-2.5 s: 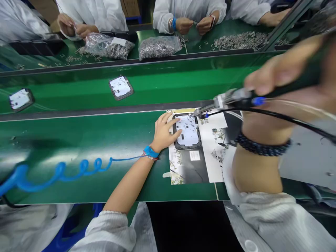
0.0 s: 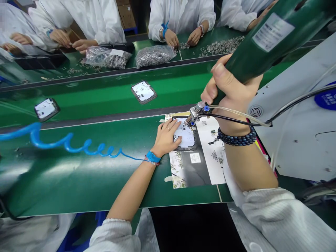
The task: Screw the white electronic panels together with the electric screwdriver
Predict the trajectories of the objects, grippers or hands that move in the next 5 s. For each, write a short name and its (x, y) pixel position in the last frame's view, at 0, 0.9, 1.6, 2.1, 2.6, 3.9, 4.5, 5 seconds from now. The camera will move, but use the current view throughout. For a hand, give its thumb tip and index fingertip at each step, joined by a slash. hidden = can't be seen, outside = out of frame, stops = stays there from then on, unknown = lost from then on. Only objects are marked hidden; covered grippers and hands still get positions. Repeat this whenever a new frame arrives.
green electric screwdriver: (255, 52) (278, 66) (248, 61) (242, 58) (288, 61) (286, 60) (229, 65) (236, 63)
right hand: (210, 68)/(215, 76) (297, 11)/(268, 36) (210, 64)/(215, 78) (200, 75)/(208, 86) (257, 39)/(251, 54) (237, 50)/(237, 65) (183, 85)/(193, 100) unknown

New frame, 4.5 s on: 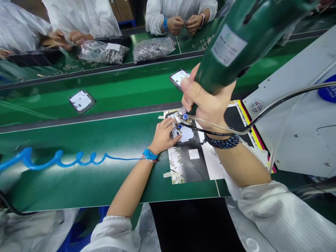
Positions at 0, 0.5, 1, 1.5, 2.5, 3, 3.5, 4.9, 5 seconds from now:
green electric screwdriver: (226, 56) (233, 53) (244, 49) (240, 50) (241, 54) (236, 56) (289, 54) (270, 61) (248, 61)

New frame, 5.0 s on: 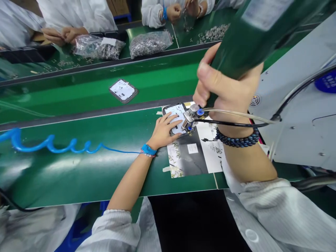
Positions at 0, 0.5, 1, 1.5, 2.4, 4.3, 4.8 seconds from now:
green electric screwdriver: (247, 42) (237, 45) (237, 46) (235, 47) (230, 50) hidden hidden
white electronic panel with black frame: (177, 120) (178, 119) (178, 119) (178, 119) (178, 119) (179, 121) (162, 109)
left hand: (181, 135)/(182, 122) (180, 134)/(180, 136) (181, 135)/(181, 135) (180, 134)/(181, 135) (180, 134)/(181, 134) (165, 112)/(164, 106) (150, 95)/(146, 97)
right hand: (196, 63)/(209, 73) (192, 68)/(201, 80) (191, 68)/(200, 81) (190, 70)/(200, 81) (187, 74)/(198, 83) unknown

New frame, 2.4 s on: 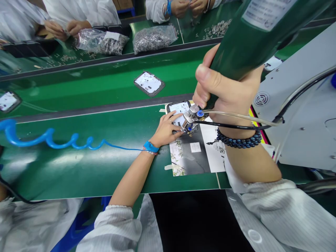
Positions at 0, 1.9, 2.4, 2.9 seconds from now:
white electronic panel with black frame: (180, 118) (181, 120) (164, 106) (139, 81)
left hand: (182, 133)/(183, 133) (167, 110)/(166, 103) (152, 92)/(148, 94) (125, 104)/(126, 103)

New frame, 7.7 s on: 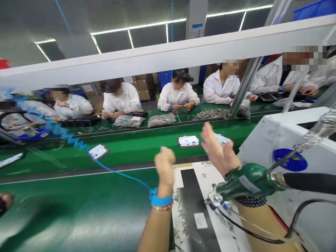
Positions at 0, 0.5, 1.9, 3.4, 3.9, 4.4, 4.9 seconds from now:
left hand: (168, 149)/(172, 167) (177, 152)/(177, 171) (183, 152)/(182, 168) (200, 154)/(199, 148) (201, 154)/(199, 147) (201, 156)/(198, 147) (193, 153)/(195, 149)

